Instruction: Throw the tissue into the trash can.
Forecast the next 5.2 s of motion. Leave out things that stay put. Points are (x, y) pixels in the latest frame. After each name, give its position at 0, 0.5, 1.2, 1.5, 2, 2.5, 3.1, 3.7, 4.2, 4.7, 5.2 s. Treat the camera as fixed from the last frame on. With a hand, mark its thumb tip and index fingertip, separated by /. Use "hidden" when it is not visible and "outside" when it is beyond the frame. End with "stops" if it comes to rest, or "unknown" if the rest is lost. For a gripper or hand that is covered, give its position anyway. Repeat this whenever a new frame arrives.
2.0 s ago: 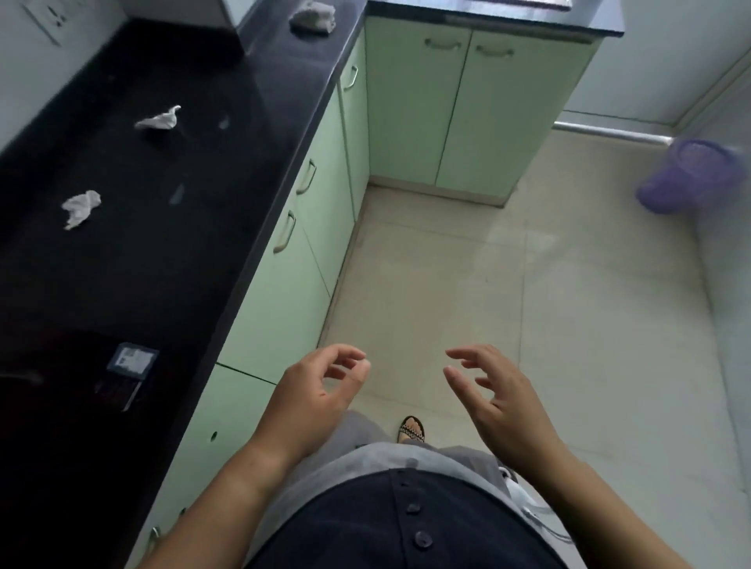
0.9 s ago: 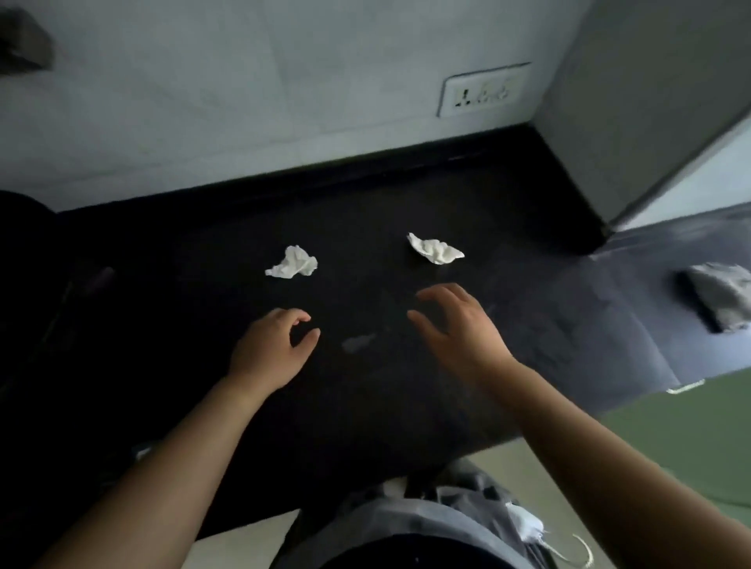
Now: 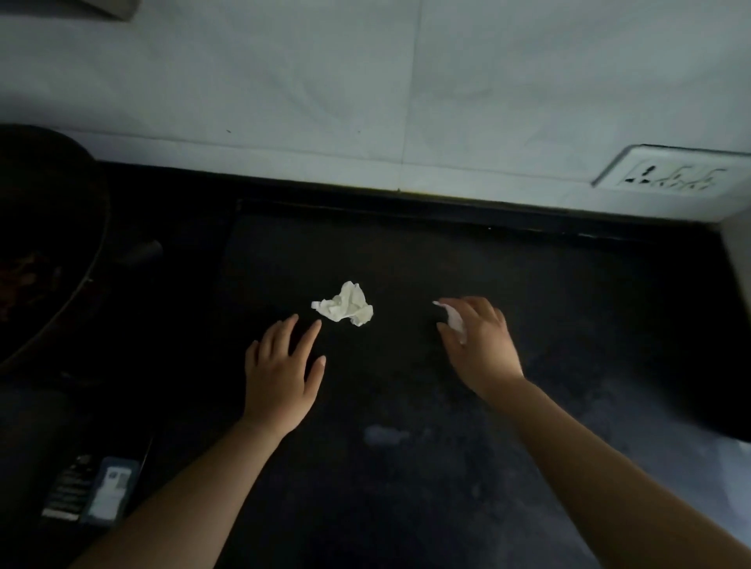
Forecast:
crumpled white tissue: (453, 319) (351, 322) hidden hidden hidden outside hidden hidden hidden hidden hidden
crumpled white tissue: (345, 305) (333, 314) (364, 302) (366, 319) (393, 342) outside outside hidden hidden hidden hidden
left hand: (320, 357)/(313, 327) (319, 358)/(312, 330) (318, 359)/(312, 328) (318, 359)/(312, 329) (321, 363)/(317, 328) (480, 565)/(489, 518) unknown
right hand: (442, 323)/(441, 297) (339, 321)/(332, 292) (362, 313)/(364, 283) (358, 333)/(365, 308) (389, 345)/(397, 321) outside unknown

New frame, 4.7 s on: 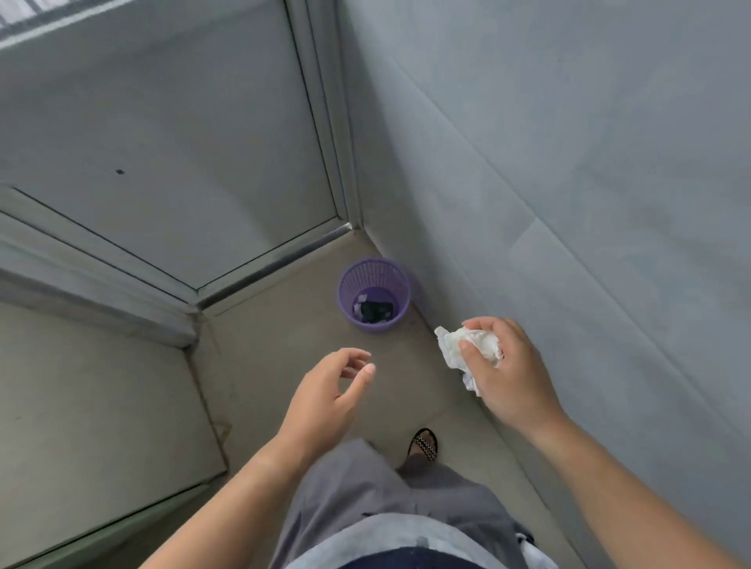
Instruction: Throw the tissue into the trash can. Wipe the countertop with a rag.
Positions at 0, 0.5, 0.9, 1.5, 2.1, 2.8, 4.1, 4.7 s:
crumpled white tissue: (476, 361) (403, 245) hidden hidden hidden hidden hidden hidden
crumpled white tissue: (465, 347) (410, 273) (394, 304) (377, 300) (377, 300) (377, 300) hidden hidden
left hand: (370, 365)/(373, 358) (344, 255)/(343, 258) (340, 273)/(335, 269) (343, 297)/(339, 284) (331, 244)/(328, 237) (329, 261)/(333, 244) outside unknown
right hand: (463, 338)/(462, 327) (396, 237)/(394, 229) (382, 278)/(382, 274) (370, 288)/(377, 282) (363, 243)/(369, 242) (382, 264)/(377, 250) outside outside

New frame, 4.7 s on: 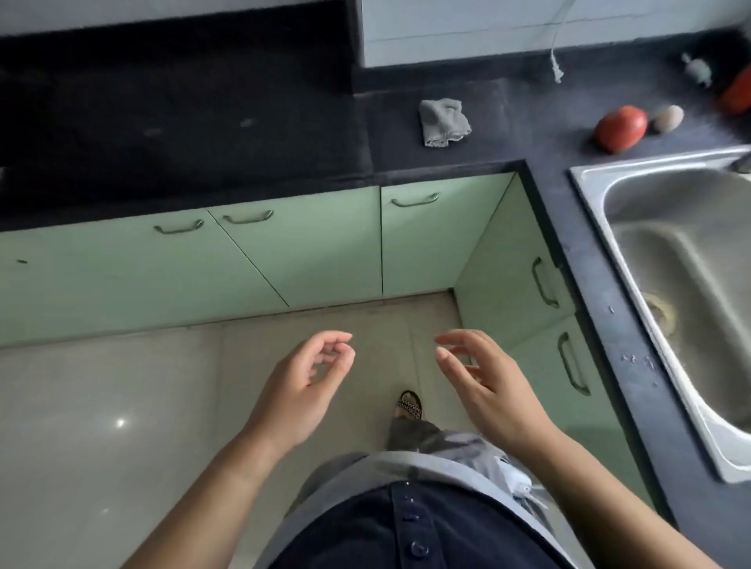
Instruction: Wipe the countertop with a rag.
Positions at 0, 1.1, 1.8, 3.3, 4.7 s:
grey rag: (444, 122) (434, 134) (428, 149) (282, 128) (238, 152)
left hand: (349, 354)/(356, 341) (362, 146)/(360, 127) (365, 138)/(361, 132) (196, 163)/(203, 149) (147, 150)/(158, 143)
right hand: (437, 351)/(431, 343) (423, 98)/(434, 95) (416, 144)/(423, 131) (262, 114)/(273, 106) (213, 137)/(227, 136)

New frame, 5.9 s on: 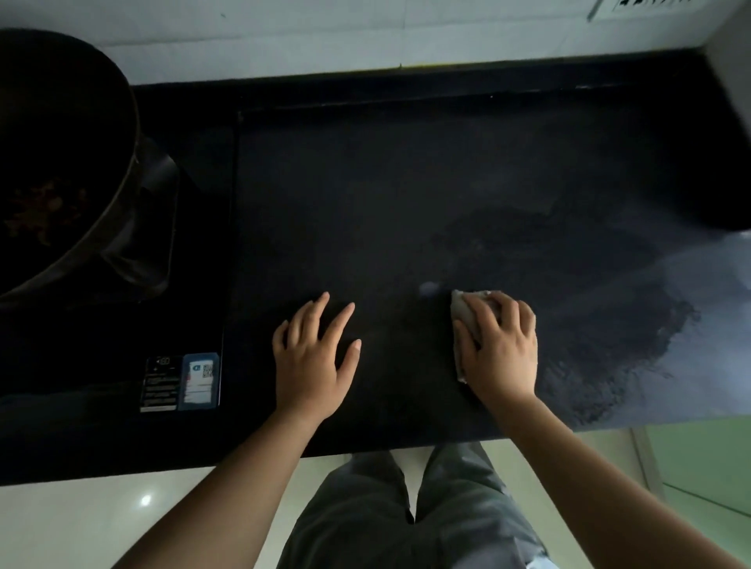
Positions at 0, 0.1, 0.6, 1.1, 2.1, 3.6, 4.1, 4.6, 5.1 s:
grey rag: (471, 323) (465, 293) (436, 316) (408, 303) (414, 297) (393, 259) (462, 264) (505, 249) (550, 289)
left hand: (355, 340)/(347, 307) (354, 340)/(346, 307) (354, 340)/(346, 307) (354, 339)/(347, 306) (353, 346)/(347, 313) (354, 306)/(348, 269) (380, 270)/(376, 242) stops
right hand: (461, 319)/(469, 296) (459, 285)/(469, 265) (428, 316)/(433, 294) (401, 304)/(407, 282) (406, 297)/(414, 273) (383, 253)/(389, 232) (450, 265)/(458, 248) (499, 249)/(511, 228) (545, 287)/(557, 271)

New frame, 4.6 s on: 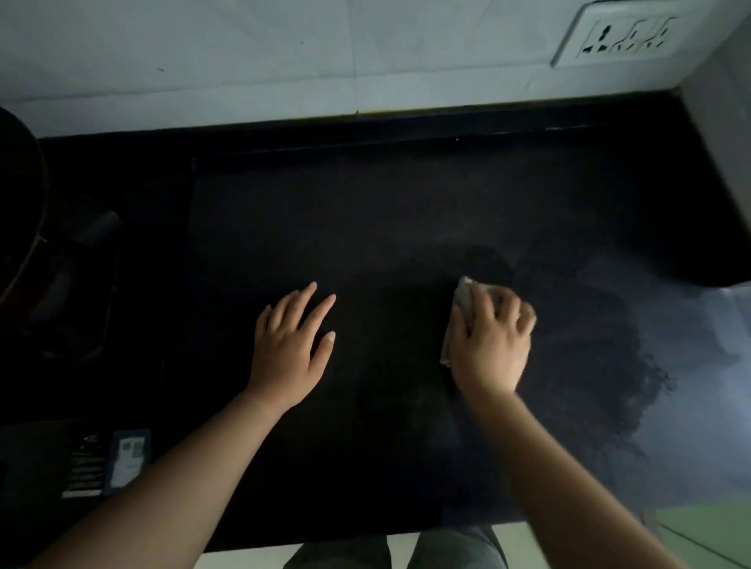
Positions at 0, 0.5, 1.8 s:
grey rag: (464, 311) (510, 358) outside
left hand: (330, 333)/(329, 299) (334, 334)/(328, 296) outside
right hand: (457, 311)/(470, 288) (504, 356)/(518, 336) outside

